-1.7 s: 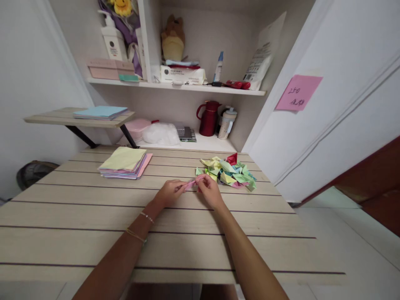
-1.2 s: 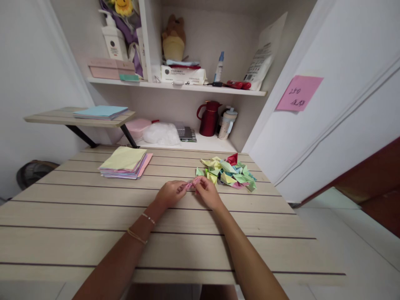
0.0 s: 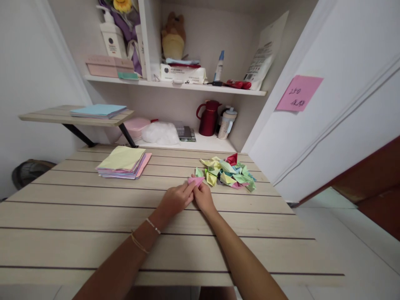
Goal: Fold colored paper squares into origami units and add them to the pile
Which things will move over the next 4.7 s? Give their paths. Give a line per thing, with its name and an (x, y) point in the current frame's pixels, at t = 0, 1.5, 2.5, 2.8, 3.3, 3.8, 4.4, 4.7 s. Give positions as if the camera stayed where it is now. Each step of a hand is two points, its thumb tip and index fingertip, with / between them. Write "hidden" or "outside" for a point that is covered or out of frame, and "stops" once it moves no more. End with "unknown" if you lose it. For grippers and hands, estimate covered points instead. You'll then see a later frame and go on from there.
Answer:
pink origami paper unit: (196, 181) (191, 186) (190, 175) (190, 178) (189, 181) (188, 185) stops
left hand: (190, 194)/(196, 184) (189, 185)/(187, 176) (187, 183)/(184, 181) (187, 182)/(185, 174) (187, 182)/(185, 182) (189, 185)/(187, 181) (186, 182)/(185, 180) (188, 185)/(187, 183)

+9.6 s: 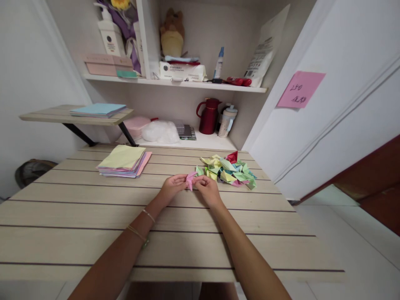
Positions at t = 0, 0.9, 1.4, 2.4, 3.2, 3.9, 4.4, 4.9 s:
left hand: (189, 184)/(189, 177) (191, 184)/(189, 180) (186, 180)/(185, 176) (185, 179)/(183, 178) (181, 175)/(180, 172) (180, 178)/(180, 174) (186, 187)/(189, 183) (189, 183)/(190, 181)
right hand: (193, 183)/(193, 183) (190, 184)/(190, 181) (185, 188)/(187, 180) (191, 181)/(189, 180) (192, 181)/(193, 172) (192, 184)/(189, 178) (192, 185)/(187, 183) (195, 181)/(191, 178)

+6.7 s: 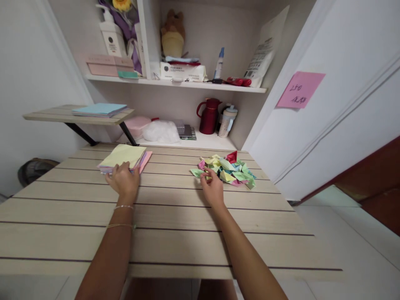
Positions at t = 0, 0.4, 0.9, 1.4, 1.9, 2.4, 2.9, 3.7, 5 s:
yellow paper square: (123, 156) (122, 155) (133, 154) (181, 170) (184, 183) (185, 176) (187, 169) (180, 173) (183, 167)
left hand: (136, 167)/(131, 165) (133, 167)/(132, 168) (130, 163)/(126, 163) (165, 178)/(163, 177) (172, 180)/(173, 171) (173, 175)/(175, 170) (167, 174)/(170, 168) (176, 175)/(176, 172) (182, 175)/(181, 177)
right hand: (204, 177)/(205, 169) (202, 178)/(203, 169) (201, 179)/(202, 169) (193, 185)/(207, 161) (195, 183)/(192, 178) (199, 178)/(196, 174) (204, 180)/(200, 173) (188, 194)/(199, 163) (191, 183)/(190, 176)

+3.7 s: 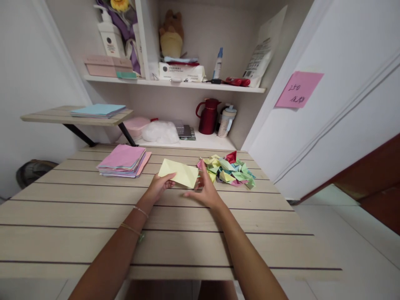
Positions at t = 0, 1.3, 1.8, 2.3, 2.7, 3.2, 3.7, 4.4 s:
yellow paper square: (179, 173) (183, 168) (185, 177) (184, 178) (185, 173) (186, 173) (188, 177) (189, 185)
left hand: (176, 176)/(175, 173) (181, 176)/(180, 178) (176, 172)/(177, 171) (180, 177)/(179, 173) (181, 177)/(180, 175) (184, 181)/(182, 177) (183, 179)/(182, 170) (188, 182)/(187, 174)
right hand: (187, 195)/(198, 164) (190, 184)/(189, 177) (190, 188)/(199, 166) (190, 192)/(188, 174) (192, 182)/(193, 182) (197, 178)/(196, 173) (195, 181)/(191, 180) (189, 185)/(189, 185)

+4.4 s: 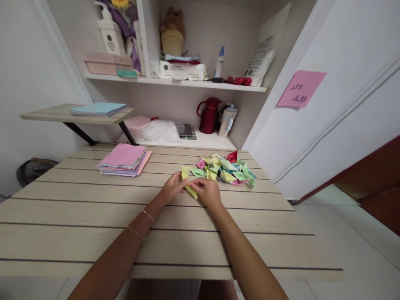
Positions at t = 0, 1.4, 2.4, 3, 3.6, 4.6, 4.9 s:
left hand: (188, 181)/(188, 174) (185, 185)/(186, 178) (181, 181)/(182, 175) (180, 176)/(180, 177) (186, 180)/(185, 178) (181, 175)/(181, 176) (183, 179)/(184, 177)
right hand: (190, 184)/(190, 184) (189, 187)/(184, 179) (194, 184)/(192, 180) (194, 183)/(192, 179) (193, 181)/(191, 174) (192, 183)/(193, 183) (192, 184)/(191, 178)

